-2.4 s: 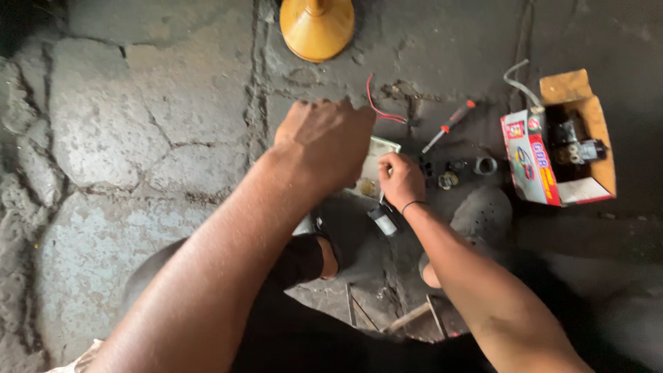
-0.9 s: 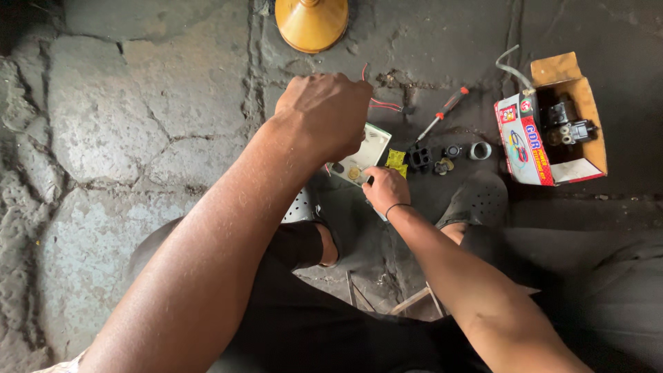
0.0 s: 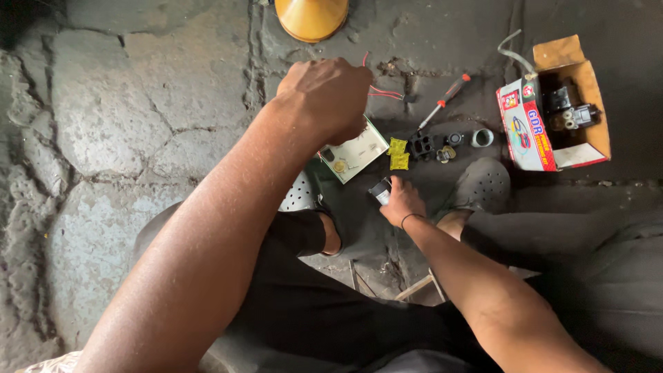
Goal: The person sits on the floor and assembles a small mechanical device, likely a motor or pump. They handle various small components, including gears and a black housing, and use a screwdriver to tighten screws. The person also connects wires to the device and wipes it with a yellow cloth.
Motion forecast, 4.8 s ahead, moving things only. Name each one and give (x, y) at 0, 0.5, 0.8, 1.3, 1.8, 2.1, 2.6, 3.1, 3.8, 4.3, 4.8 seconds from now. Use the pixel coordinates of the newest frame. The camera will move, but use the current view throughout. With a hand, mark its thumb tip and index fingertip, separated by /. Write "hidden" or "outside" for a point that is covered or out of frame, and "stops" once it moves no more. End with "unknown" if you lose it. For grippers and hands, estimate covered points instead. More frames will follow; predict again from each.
black plastic pump housing: (422, 146) (422, 146) (418, 142) (422, 139) (462, 33) outside outside (477, 48) (440, 31) (438, 15) (471, 6)
small cylindrical motor with white label: (381, 194) (407, 171) (405, 192) (405, 192) (405, 192) (405, 192) (405, 192) (405, 192) (412, 183) (439, 173) (439, 173)
left hand: (348, 116)/(353, 94) (359, 122)/(356, 96) (356, 120)/(355, 94) (352, 129)/(345, 99) (370, 122)/(359, 91) (404, 73)/(390, 83) (414, 28)/(445, 66) outside/(449, 50) outside/(439, 20) outside/(420, 20) (401, 7)/(432, 43)
right hand: (384, 206)/(393, 177) (410, 180)/(413, 159) (404, 169)/(413, 147) (411, 172)/(410, 151) (439, 108)/(426, 68) (492, 112)/(473, 62) (465, 149)/(455, 109) (410, 204)/(408, 184) (412, 191)/(420, 171) (413, 128)/(426, 112) (498, 109)/(514, 70)

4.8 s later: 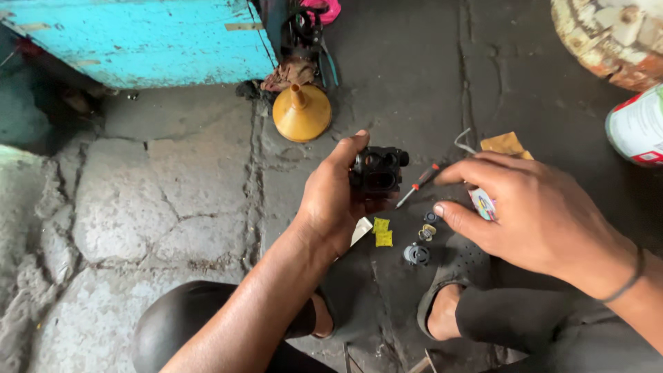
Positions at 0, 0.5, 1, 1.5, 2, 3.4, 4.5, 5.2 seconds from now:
black plastic pump housing: (377, 172) (391, 190) (399, 189) (413, 189) (416, 186) (403, 177) (343, 180) (265, 138)
left hand: (360, 138)/(387, 160) (373, 158)/(391, 171) (376, 162)/(388, 163) (389, 166)/(401, 172) (401, 169)/(403, 172) (390, 145)/(396, 156) (319, 121)/(348, 161) (231, 78)/(272, 114)
right hand: (441, 210)/(449, 179) (427, 200)/(427, 177) (424, 189)/(435, 176) (440, 162)/(450, 182) (437, 156)/(446, 194) (443, 165)/(429, 196) (427, 198)/(422, 201) (437, 178)/(437, 179)

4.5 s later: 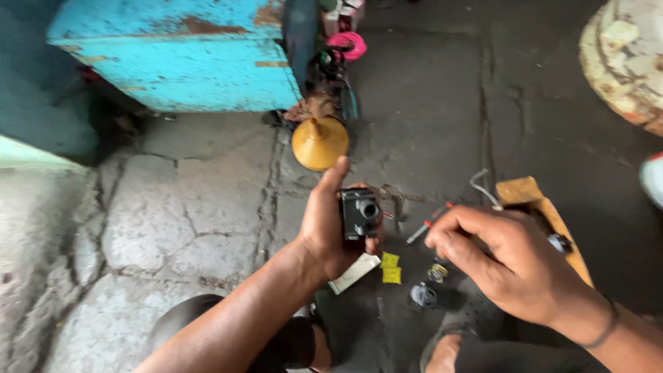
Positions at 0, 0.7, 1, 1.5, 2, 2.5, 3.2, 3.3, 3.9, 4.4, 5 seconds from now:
black plastic pump housing: (359, 213) (288, 172) (314, 167) (295, 172) (295, 174) (295, 176) (301, 176) (301, 178) (306, 179) (307, 177) (326, 173)
small pale yellow gasket: hidden (362, 238) (362, 238) (362, 238) (356, 239) (349, 243) (402, 249) (403, 253) (397, 251) stops
left hand: (340, 155)/(365, 195) (262, 118)/(295, 150) (283, 129)/(314, 137) (262, 135)/(296, 144) (262, 136)/(296, 143) (264, 137)/(296, 142) (269, 137)/(303, 144) (269, 139)/(302, 146) (274, 140)/(306, 143) (274, 135)/(304, 144) (288, 132)/(315, 151)
right hand: (440, 240)/(436, 241) (454, 217)/(455, 218) (387, 243)/(391, 242) (356, 246)/(370, 230) (352, 247)/(368, 239) (348, 251)/(357, 251) (414, 254)/(416, 252) (412, 259)/(412, 257) (357, 271)/(356, 264) (368, 252)/(365, 245) (367, 236)/(367, 232)

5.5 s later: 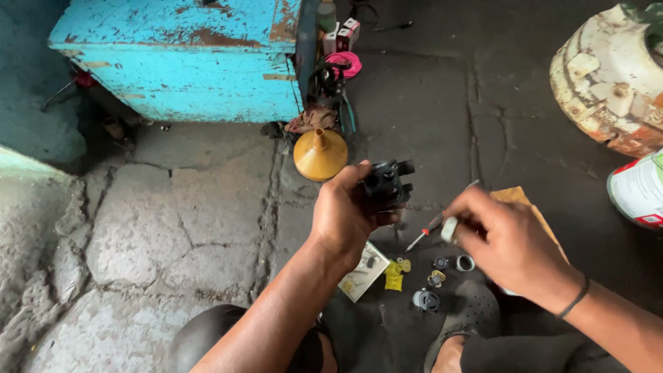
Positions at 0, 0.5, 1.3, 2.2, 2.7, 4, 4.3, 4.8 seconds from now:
black plastic pump housing: (385, 185) (384, 189) (380, 193) (387, 193) (397, 196) (394, 208) (390, 212) (391, 214)
white plastic ring piece: (450, 229) (452, 198) (430, 190) (417, 203) (416, 202) (401, 212) (394, 214) (391, 216)
left hand: (362, 163)/(383, 171) (369, 172)/(369, 184) (376, 220)/(380, 181) (387, 195)/(387, 175) (406, 205)/(396, 181) (389, 202)/(390, 188) (382, 200)/(392, 187) (375, 198)/(399, 190)
right hand: (446, 228)/(450, 216) (460, 206)/(445, 195) (442, 202)/(430, 198) (428, 223)/(416, 212) (423, 217)/(427, 207) (405, 234)/(414, 200) (413, 236)/(418, 196) (414, 226)/(414, 210)

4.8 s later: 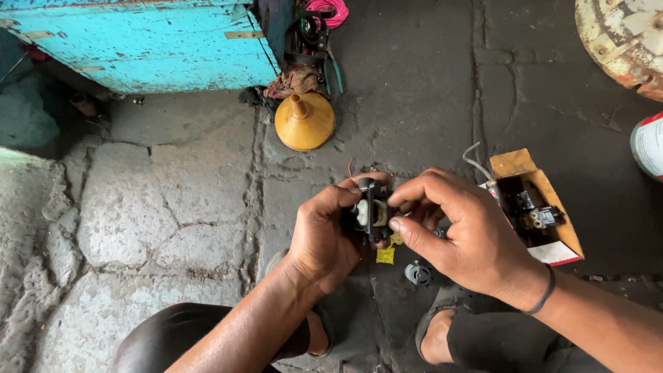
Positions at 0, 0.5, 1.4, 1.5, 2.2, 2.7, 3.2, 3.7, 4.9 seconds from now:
black plastic pump housing: (370, 212) (373, 213) (366, 205) (360, 203) (360, 193) (348, 202) (355, 202) (382, 208) (380, 216)
white plastic ring piece: (372, 212) (374, 212) (369, 206) (366, 203) (365, 192) (352, 202) (358, 200) (393, 208) (394, 213)
left hand: (351, 193)/(381, 179) (354, 202)/(385, 180) (351, 202)/(374, 173) (349, 196)/(371, 169) (346, 180)/(367, 157) (324, 185)/(357, 167) (345, 177)/(356, 171) (383, 193)/(382, 181) (380, 192)/(382, 187)
right hand: (396, 227)/(395, 207) (406, 210)/(405, 197) (409, 211)/(409, 202) (409, 211)/(409, 202) (409, 213)/(409, 203) (403, 218)/(402, 207) (405, 217)/(404, 206) (393, 220)/(404, 191) (395, 229)/(400, 207)

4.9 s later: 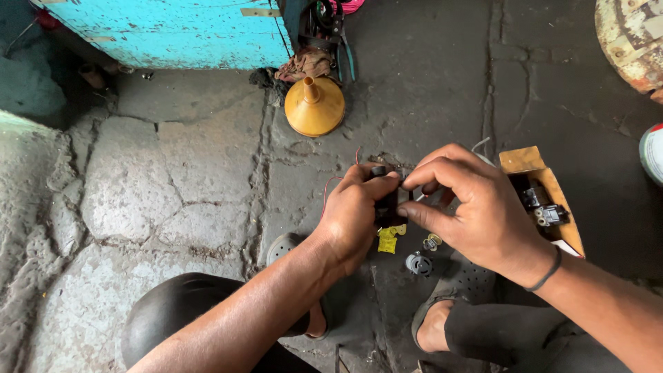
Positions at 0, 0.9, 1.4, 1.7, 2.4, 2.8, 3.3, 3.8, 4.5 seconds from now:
black plastic pump housing: (388, 197) (388, 197) (388, 197) (388, 193) (385, 192) (384, 194) (384, 194) (382, 190) (377, 188)
white plastic ring piece: (403, 195) (401, 196) (400, 193) (397, 191) (393, 189) (389, 189) stops
left hand: (390, 174)/(391, 171) (385, 174)/(391, 167) (395, 188)/(390, 167) (393, 185)/(390, 165) (392, 184)/(385, 167) (383, 178)/(387, 176) (386, 181)/(388, 172) (384, 174)/(381, 170) (390, 181)/(378, 165)
right hand: (404, 209)/(411, 187) (409, 208)/(407, 186) (407, 209)/(404, 184) (417, 196)/(416, 173) (428, 182)/(426, 173) (425, 185)/(423, 176) stops

